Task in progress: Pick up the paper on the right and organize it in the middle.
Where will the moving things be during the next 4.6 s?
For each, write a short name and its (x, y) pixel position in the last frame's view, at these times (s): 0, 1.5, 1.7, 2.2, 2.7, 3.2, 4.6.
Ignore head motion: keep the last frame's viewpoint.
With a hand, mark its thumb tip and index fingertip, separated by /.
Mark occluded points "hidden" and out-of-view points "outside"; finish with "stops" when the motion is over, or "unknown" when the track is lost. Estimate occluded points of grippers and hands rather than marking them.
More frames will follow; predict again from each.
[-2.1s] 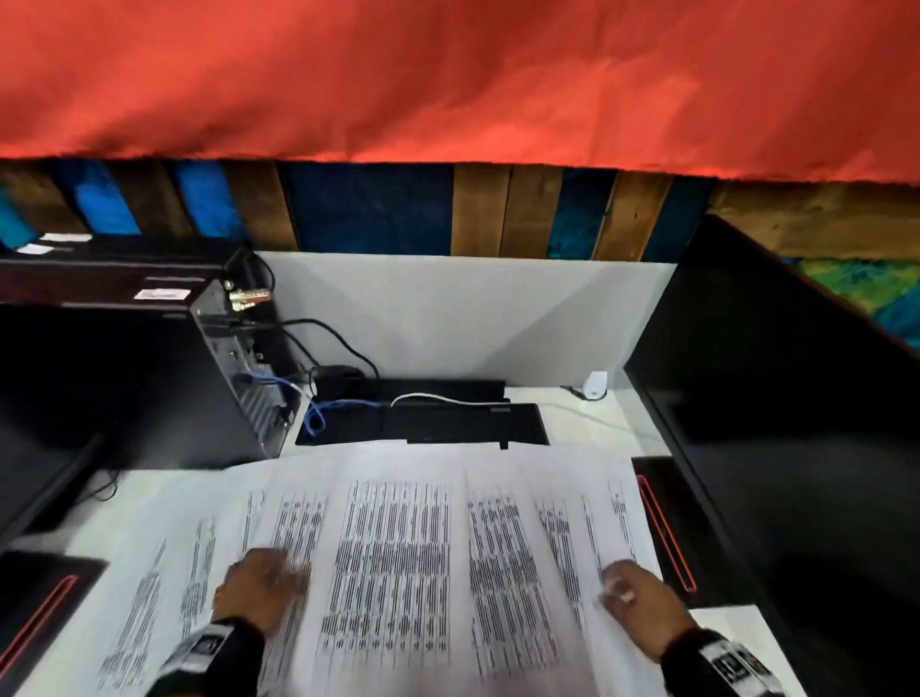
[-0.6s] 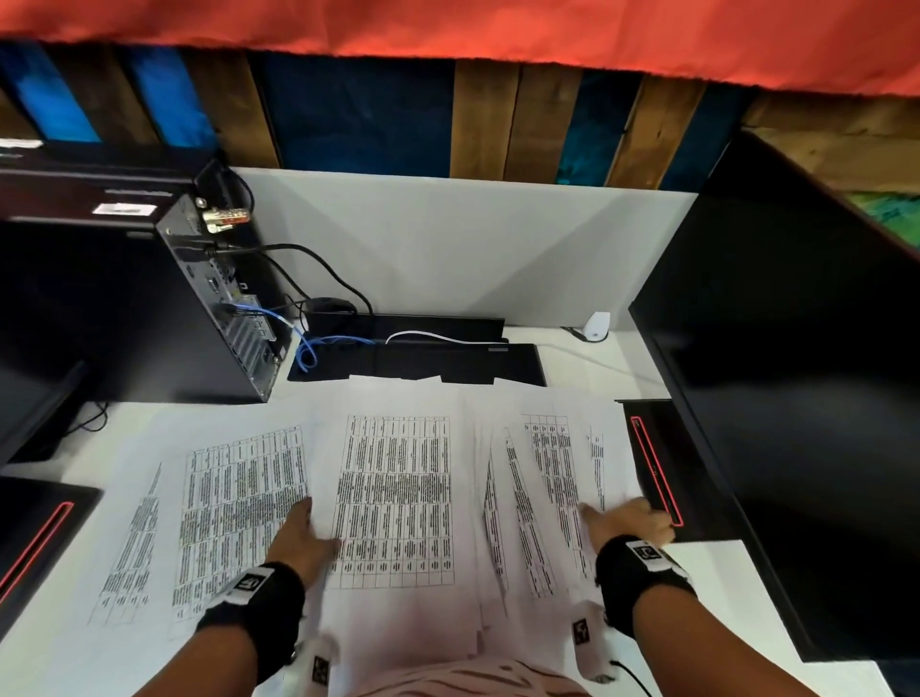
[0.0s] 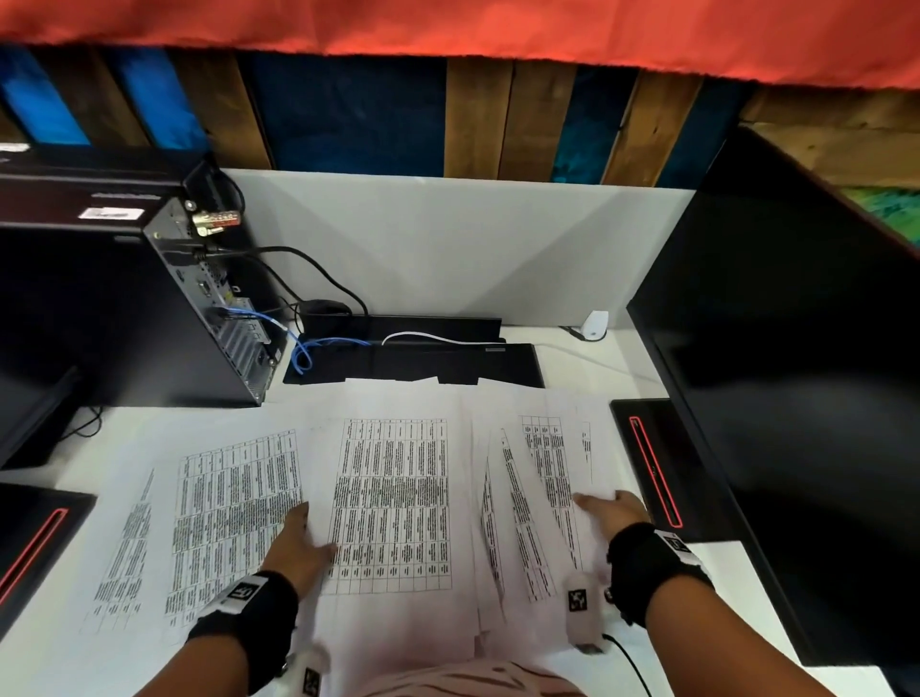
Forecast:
stack of printed papers: (392, 513) (409, 519) (407, 520) (397, 518) (395, 522) (395, 524) (433, 529)
loose printed sheets: (561, 496) (559, 495) (559, 495) (547, 494) (549, 504) (539, 339) (439, 528)
left hand: (335, 549)/(307, 506) (354, 513)/(333, 512) (374, 524)/(332, 512) (357, 535)/(312, 509) (352, 536)/(307, 511) (344, 531)/(314, 512) (368, 531)/(346, 495)
right hand: (571, 499)/(603, 499) (480, 510)/(485, 477) (473, 512)/(478, 479) (520, 505)/(578, 500) (567, 500)/(572, 489) (603, 360)/(621, 339) (479, 495)/(517, 477)

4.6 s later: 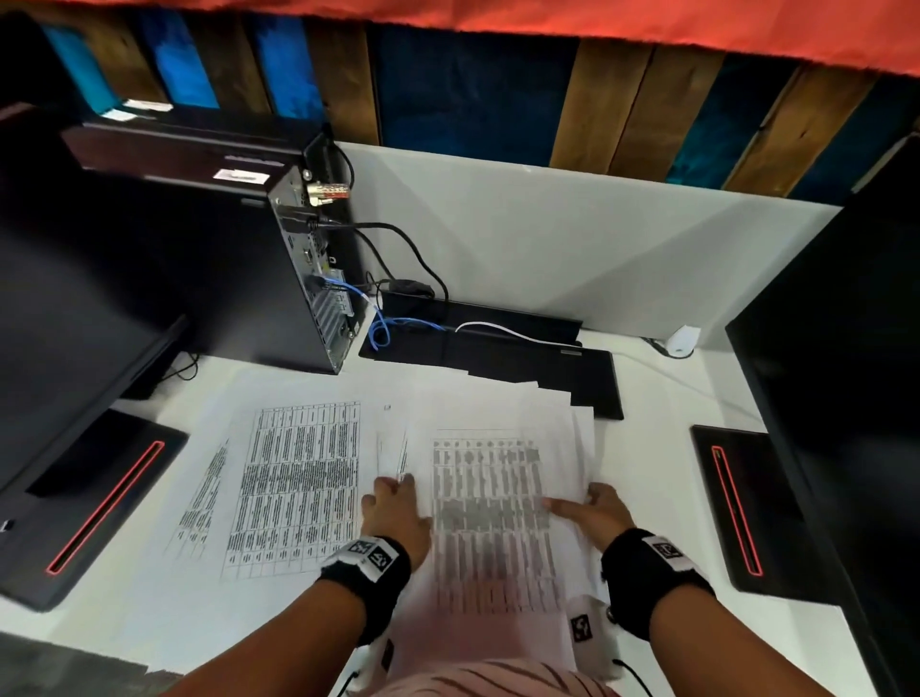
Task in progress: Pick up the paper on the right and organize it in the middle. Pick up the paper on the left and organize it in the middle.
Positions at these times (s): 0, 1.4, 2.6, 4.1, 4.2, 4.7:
stack of printed papers: (489, 525) (511, 533) (489, 526) (503, 528) (491, 528) (503, 527)
loose printed sheets: (280, 492) (315, 463) (457, 485) (360, 501) (362, 500) (371, 504)
left hand: (427, 514)/(408, 474) (289, 472)/(280, 454) (419, 503)/(368, 467) (290, 481)/(261, 463) (314, 473)/(297, 462) (370, 484)/(294, 441)
right hand: (542, 500)/(580, 488) (558, 524)/(591, 504) (604, 495)/(608, 493) (569, 522)/(588, 494) (567, 511)/(582, 492) (575, 531)/(579, 500)

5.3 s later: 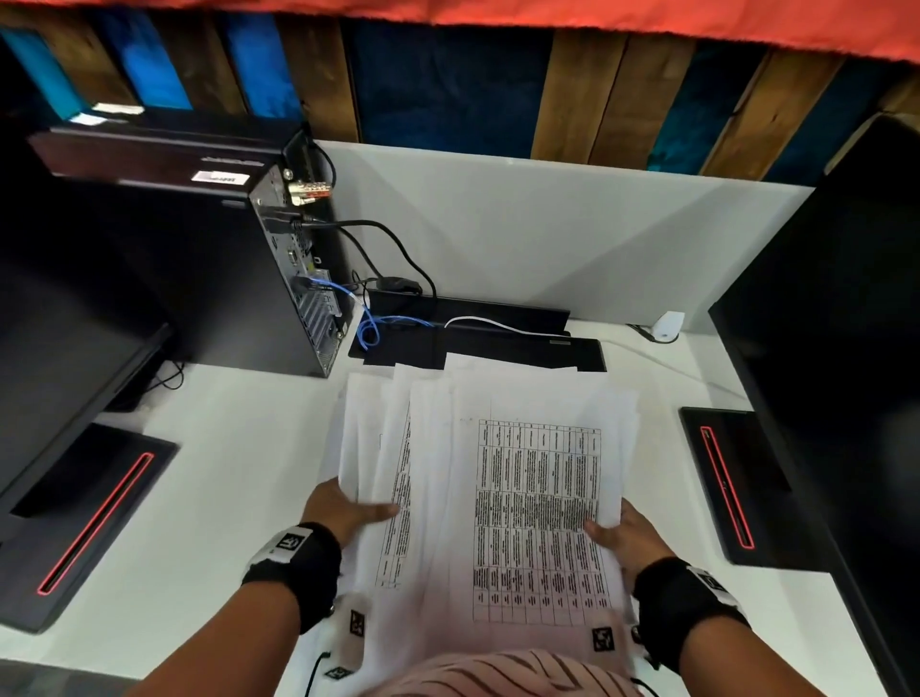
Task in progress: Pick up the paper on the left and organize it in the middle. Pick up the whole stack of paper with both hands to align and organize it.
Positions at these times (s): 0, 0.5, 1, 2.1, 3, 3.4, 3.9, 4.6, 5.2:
stack of printed papers: (510, 517) (545, 512) (503, 531) (493, 486) (493, 493) (502, 495) (475, 503) (479, 505) (520, 346)
loose printed sheets: (388, 496) (386, 395) (488, 426) hidden hidden hidden hidden hidden hidden
left hand: (401, 513)/(372, 499) (335, 393)/(314, 393) (424, 411)/(411, 397) (380, 485)/(351, 479) (454, 496)/(421, 489) (445, 520)/(420, 482) (412, 529)/(407, 500) (428, 511)/(392, 468) (450, 400)/(432, 358)
right hand: (581, 527)/(584, 501) (607, 521)/(619, 504) (593, 483)/(609, 485) (566, 514)/(569, 484) (564, 502)/(622, 483) (602, 529)/(635, 537) (740, 359)/(737, 351) (527, 495)/(572, 480) (578, 406)/(600, 377)

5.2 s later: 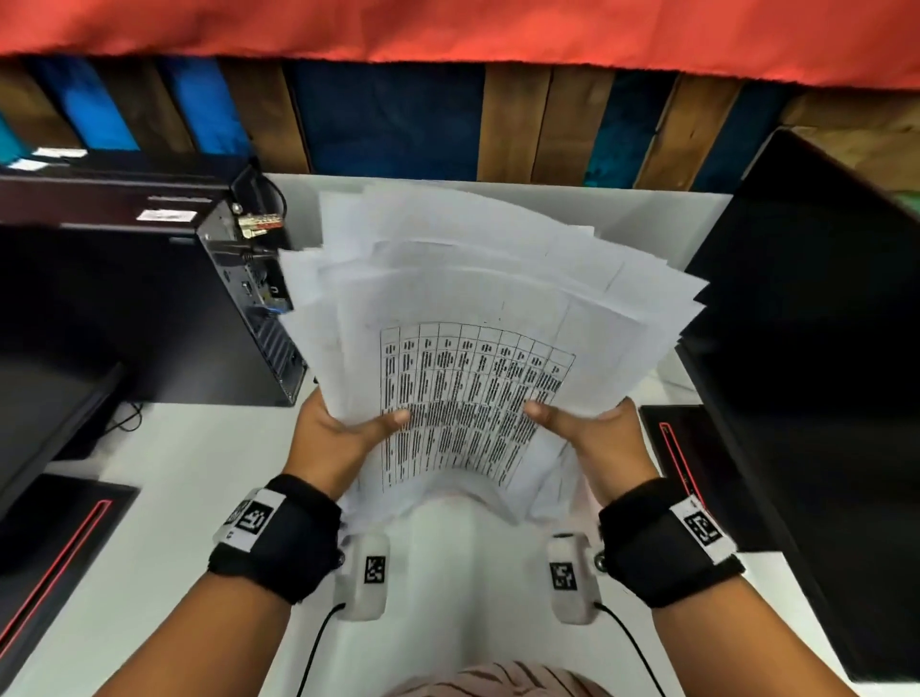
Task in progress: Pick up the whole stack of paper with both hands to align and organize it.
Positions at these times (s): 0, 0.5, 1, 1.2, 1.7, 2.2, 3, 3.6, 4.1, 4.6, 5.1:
stack of printed papers: (471, 359) (468, 418) (459, 395) (458, 404) (447, 409) (445, 421) (455, 427) (462, 407) (462, 420) stops
left hand: (408, 417)/(388, 377) (412, 429)/(384, 368) (404, 401)/(370, 349) (411, 385)/(365, 339) (362, 306)/(319, 302) (362, 315)/(342, 325) (397, 404)/(393, 359) (416, 418)/(402, 359) (400, 362)/(382, 333) (370, 340)/(360, 334) (339, 344)/(367, 338)
right hand: (530, 412)/(548, 383) (538, 431)/(552, 385) (535, 408)/(555, 362) (526, 405)/(605, 322) (529, 379)/(571, 339) (503, 391)/(533, 335) (513, 418)/(533, 379) (514, 418)/(531, 377) (525, 400)/(629, 310) (515, 399)/(538, 354) (528, 400)/(606, 349)

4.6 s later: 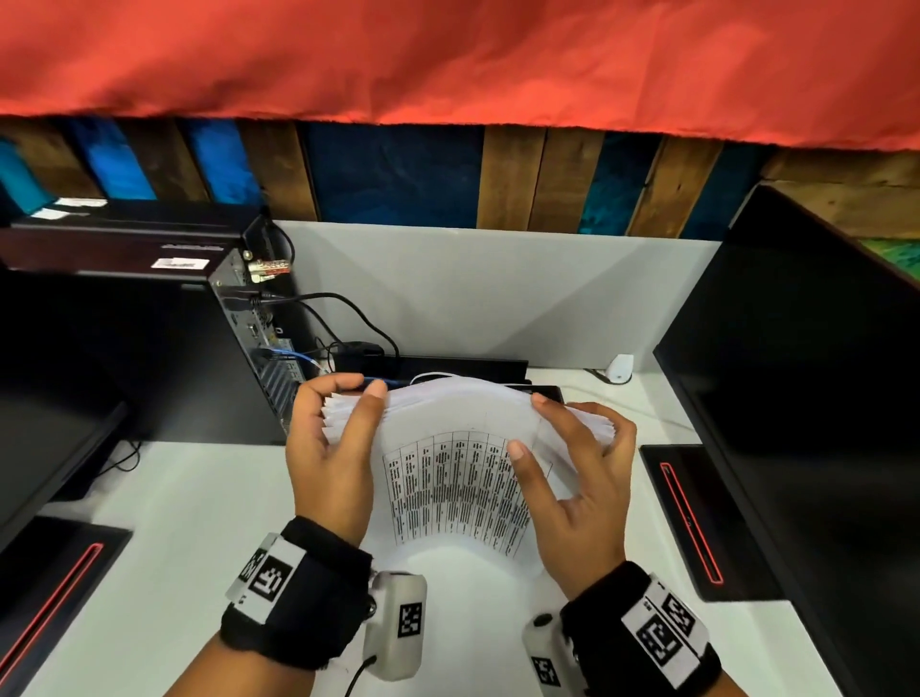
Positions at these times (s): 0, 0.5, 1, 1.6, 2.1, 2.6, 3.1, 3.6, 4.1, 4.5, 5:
stack of printed papers: (460, 471) (461, 475) (469, 477) (471, 480) (473, 477) (468, 479) (465, 476) (473, 472) (484, 488) (468, 464) (482, 429)
left hand: (374, 387)/(364, 381) (344, 392)/(370, 386) (409, 491)/(403, 427) (438, 493)/(423, 432) (415, 413)/(404, 394) (387, 398)/(375, 393) (354, 395)/(370, 387) (359, 385)/(382, 379) (461, 450)/(445, 439) (383, 447)/(386, 435) (399, 468)/(395, 450)
right hand: (516, 447)/(538, 402) (528, 448)/(604, 398) (528, 505)/(536, 450) (514, 481)/(525, 435) (535, 436)/(599, 366) (532, 454)/(558, 416) (536, 453)/(561, 415) (511, 484)/(537, 429) (508, 451)/(509, 424) (592, 473)/(616, 467) (558, 468)/(562, 469)

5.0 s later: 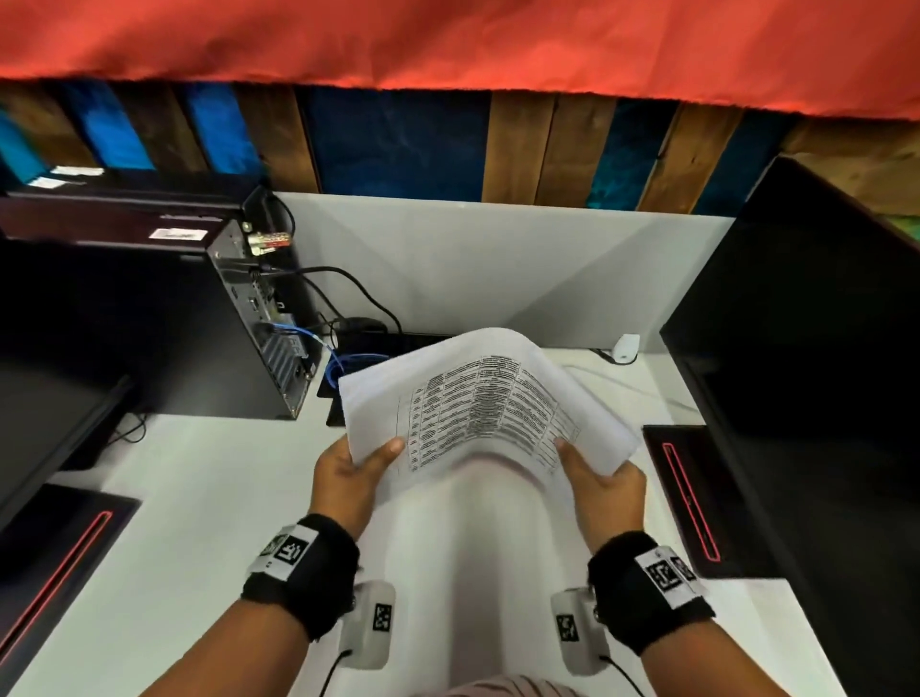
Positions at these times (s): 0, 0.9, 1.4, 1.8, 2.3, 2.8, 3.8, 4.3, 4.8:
stack of printed papers: (483, 405) (458, 469) (448, 468) (466, 472) (464, 482) (462, 419) (449, 471) (448, 468) (456, 477)
left hand: (400, 443)/(396, 425) (339, 417)/(342, 412) (322, 408)/(325, 432) (388, 474)/(371, 439) (379, 482)/(367, 454) (368, 420)/(360, 408) (330, 419)/(336, 421) (324, 409)/(317, 404) (321, 414)/(325, 413)
right hand: (558, 445)/(563, 446) (552, 468)/(572, 427) (554, 466)/(563, 431) (551, 487)/(583, 440) (551, 492)/(557, 465) (549, 447)/(557, 438) (560, 466)/(583, 441) (570, 464)/(550, 444) (547, 482)/(568, 434)

